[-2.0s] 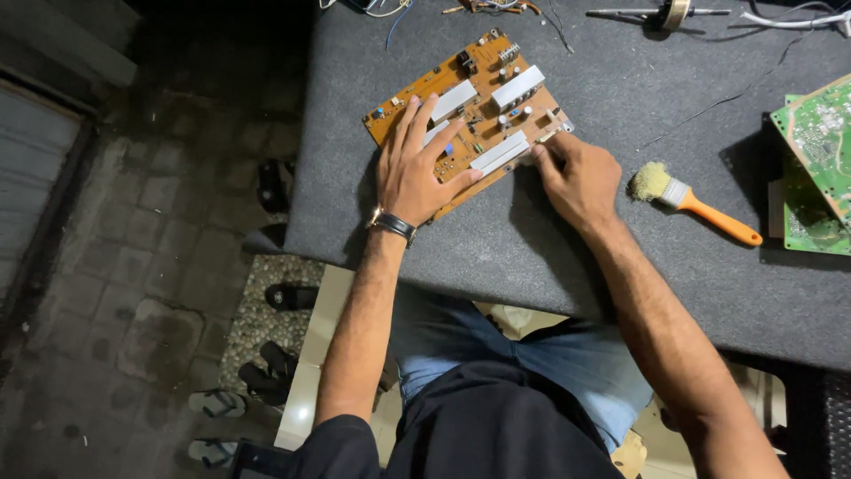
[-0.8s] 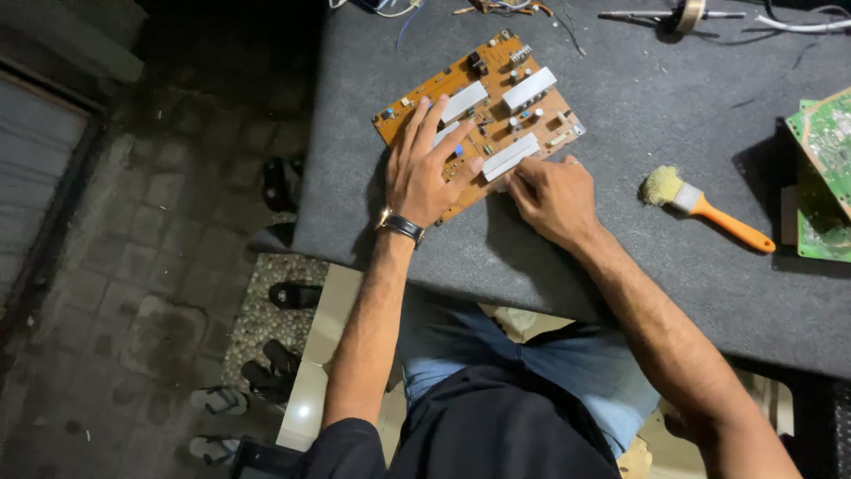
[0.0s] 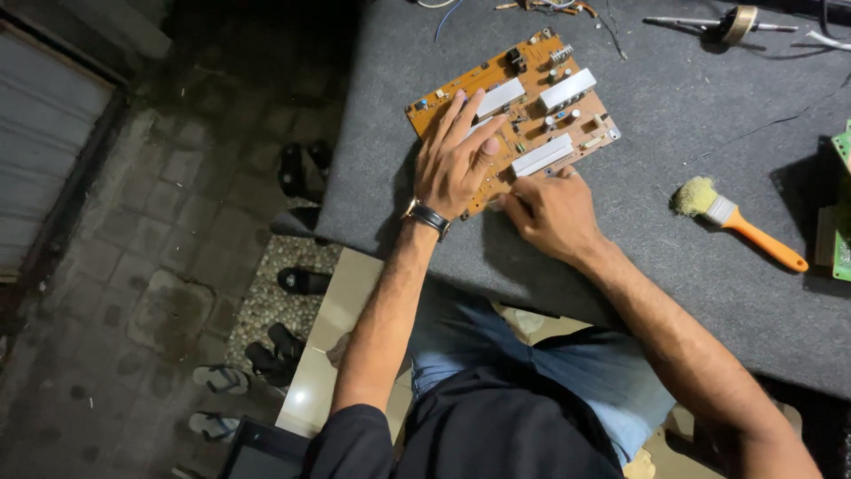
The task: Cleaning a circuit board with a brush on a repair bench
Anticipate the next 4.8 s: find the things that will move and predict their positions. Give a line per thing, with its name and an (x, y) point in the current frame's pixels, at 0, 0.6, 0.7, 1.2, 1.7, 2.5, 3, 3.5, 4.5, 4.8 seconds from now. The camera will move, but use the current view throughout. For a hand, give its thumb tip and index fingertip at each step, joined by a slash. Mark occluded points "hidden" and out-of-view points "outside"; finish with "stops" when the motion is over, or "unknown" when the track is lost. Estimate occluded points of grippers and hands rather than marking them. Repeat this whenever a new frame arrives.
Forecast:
brown circuit board with silver heatsinks: (512, 122) (515, 125) (516, 121) (524, 117) (531, 122) (515, 110) (495, 115) (491, 113) (475, 113) (479, 114)
small thin metal blade: (496, 202) (555, 174) (584, 149) (595, 147) (605, 136) (621, 118) (595, 123) stops
left hand: (494, 146)/(502, 118) (505, 148)/(503, 119) (507, 149)/(502, 117) (514, 143)/(508, 117) (505, 136)/(494, 107) (483, 126)/(471, 102) (471, 124)/(451, 107) (464, 123)/(445, 110) (452, 122)/(428, 106) (456, 121)/(430, 108)
right hand: (509, 199)/(522, 204) (560, 166)/(558, 173) (592, 149)/(587, 146) (602, 139)/(602, 125) (606, 140)/(604, 127) (624, 129)/(618, 114) (598, 132)/(594, 116) stops

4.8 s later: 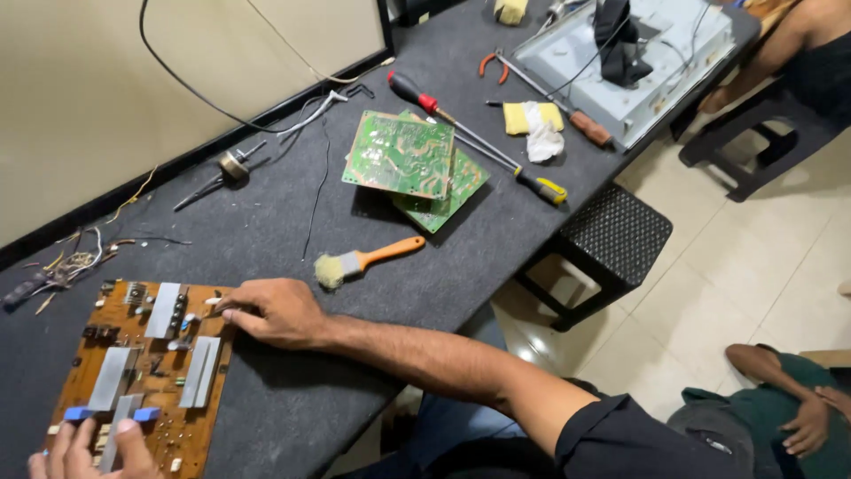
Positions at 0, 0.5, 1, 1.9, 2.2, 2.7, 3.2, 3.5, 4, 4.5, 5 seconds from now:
brown circuit board with silver heatsinks: (144, 379) (140, 381) (140, 384) (141, 383) (142, 382) (162, 384) (257, 347) (249, 346) (244, 345) (237, 329) (241, 332)
small thin metal blade: (214, 310) (213, 315) (215, 319) (215, 314) (216, 313) (250, 298) (336, 309) (338, 305) (341, 305) (342, 307) (346, 300)
right hand: (228, 315)/(216, 306) (227, 317)/(216, 313) (229, 319)/(216, 314) (229, 321)/(217, 315) (229, 318)/(216, 311) (263, 301)/(248, 292) (347, 317)/(335, 312) (351, 309)/(339, 300) (352, 311)/(342, 299) (350, 316)/(341, 296) (357, 306)/(347, 301)

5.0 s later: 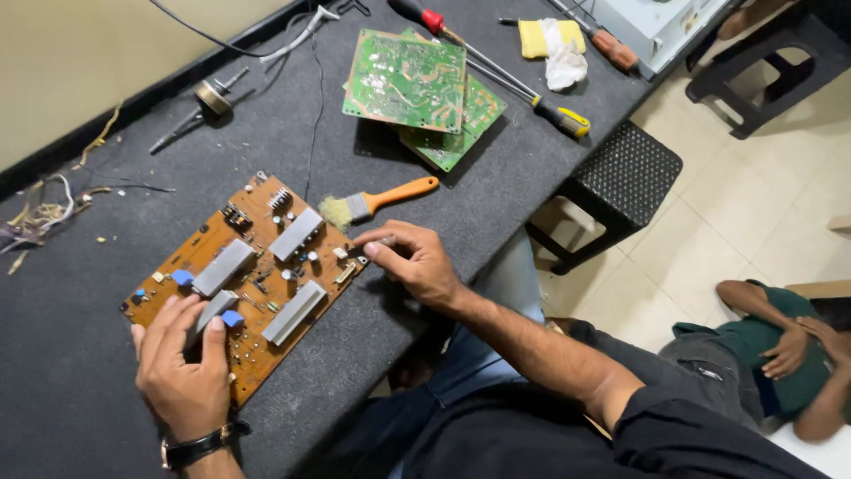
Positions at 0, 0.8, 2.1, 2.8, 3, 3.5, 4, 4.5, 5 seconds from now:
small thin metal blade: (356, 246) (352, 247) (335, 232) (328, 237) (325, 236) (326, 243) (324, 248) (321, 247) (315, 258)
left hand: (218, 322)/(209, 309) (210, 323)/(201, 311) (197, 322)/(196, 313) stops
right hand: (369, 252)/(358, 247) (361, 251)/(349, 227) (344, 223)/(329, 221) (336, 229)/(322, 227) (337, 231)/(324, 227) (333, 234)/(318, 233) (333, 240)/(321, 240) (332, 238)/(318, 238) (323, 250)/(313, 250)

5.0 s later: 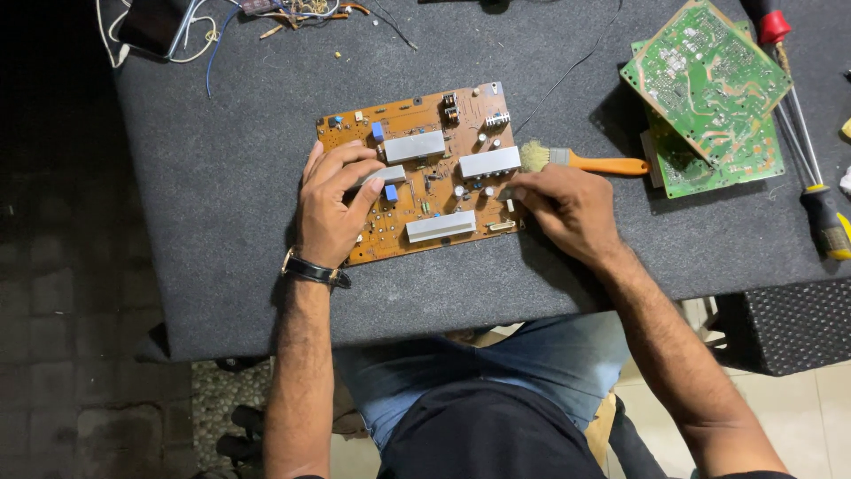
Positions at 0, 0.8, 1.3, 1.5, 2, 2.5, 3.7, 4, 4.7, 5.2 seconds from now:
small thin metal blade: (505, 192) (510, 186) (525, 181) (537, 191) (536, 196) (534, 207) (531, 207) (531, 209) (533, 214) (533, 218)
right hand: (518, 189)/(509, 183) (521, 188)/(513, 180) (536, 180)/(525, 173) (553, 190)/(541, 186) (549, 191)/(538, 188) (544, 202)/(535, 200) (543, 205)/(534, 203) stops

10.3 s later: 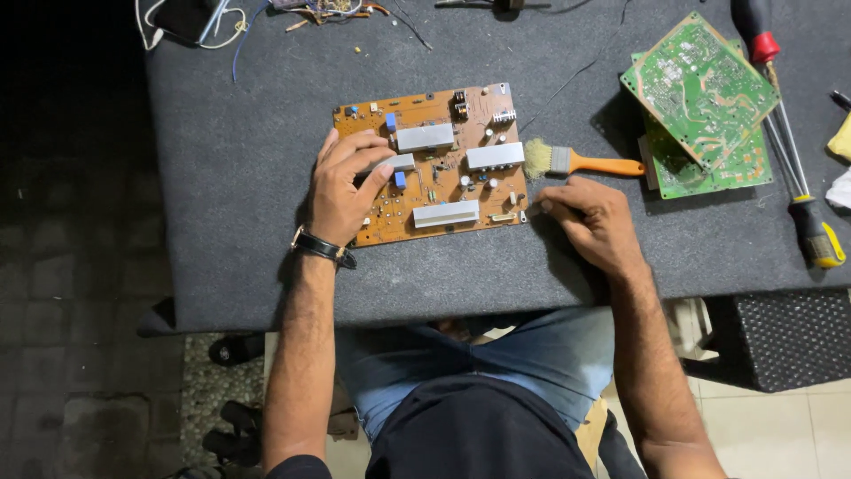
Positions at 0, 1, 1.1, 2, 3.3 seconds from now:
small thin metal blade: (533, 209) (535, 211) (534, 207) (542, 203) (549, 195)
right hand: (544, 204)/(538, 204) (544, 205)/(540, 201) (544, 204)/(539, 200) (550, 200)/(541, 197) (560, 191)/(552, 180)

